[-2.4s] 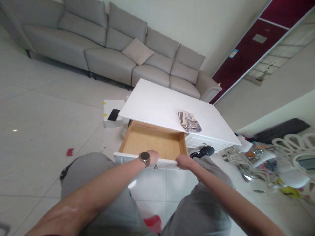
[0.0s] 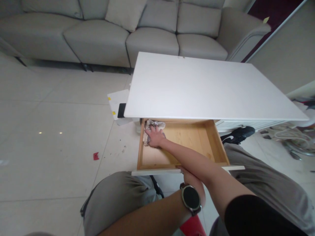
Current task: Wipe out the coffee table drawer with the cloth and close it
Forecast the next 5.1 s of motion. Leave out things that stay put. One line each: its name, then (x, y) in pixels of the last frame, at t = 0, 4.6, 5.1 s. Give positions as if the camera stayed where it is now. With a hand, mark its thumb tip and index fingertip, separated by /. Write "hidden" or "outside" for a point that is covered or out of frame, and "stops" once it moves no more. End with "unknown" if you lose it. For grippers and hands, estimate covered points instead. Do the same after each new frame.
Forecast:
brown and cream patterned cloth: (154, 131) (206, 144) (207, 152)
right hand: (148, 144)/(145, 131) (202, 148)/(201, 144) (207, 153)/(204, 150)

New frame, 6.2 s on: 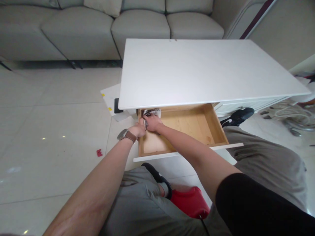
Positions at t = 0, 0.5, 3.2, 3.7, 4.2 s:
brown and cream patterned cloth: (152, 117) (151, 143) (152, 132) (156, 120) (145, 144)
right hand: (147, 127)/(143, 118) (154, 150)/(148, 147) (154, 141)/(147, 135) (154, 119)/(153, 116) (141, 145)/(140, 138)

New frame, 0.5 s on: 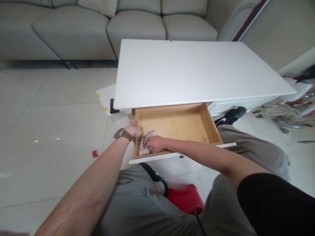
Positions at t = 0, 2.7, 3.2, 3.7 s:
brown and cream patterned cloth: (148, 142) (148, 132) (153, 120) (142, 144)
right hand: (151, 149)/(145, 147) (150, 140)/(144, 134) (151, 118)/(150, 116) (138, 145)/(136, 138)

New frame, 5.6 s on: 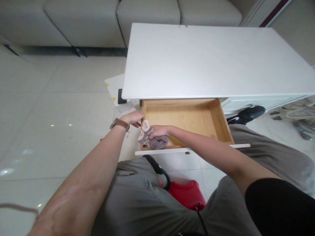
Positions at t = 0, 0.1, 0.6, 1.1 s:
brown and cream patterned cloth: (151, 137) (151, 138) (157, 139) (194, 136)
right hand: (151, 140)/(146, 137) (151, 143)/(144, 138) (162, 145)/(153, 143) (198, 139)/(188, 138)

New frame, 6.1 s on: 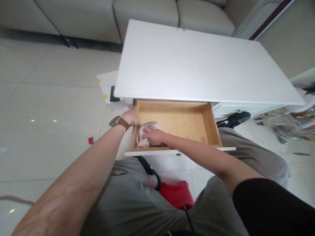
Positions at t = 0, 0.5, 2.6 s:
brown and cream patterned cloth: (147, 134) (165, 126) (176, 124)
left hand: (136, 127)/(137, 124) (134, 125)/(135, 122) (140, 120)/(137, 115)
right hand: (149, 144)/(143, 139) (168, 137)/(160, 129) (204, 122)/(199, 119)

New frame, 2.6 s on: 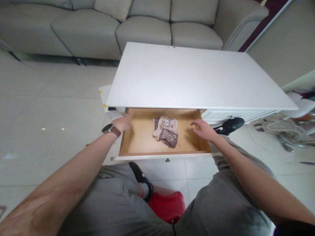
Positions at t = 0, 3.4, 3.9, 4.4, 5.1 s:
brown and cream patterned cloth: (166, 131) hidden hidden (144, 145) (131, 137)

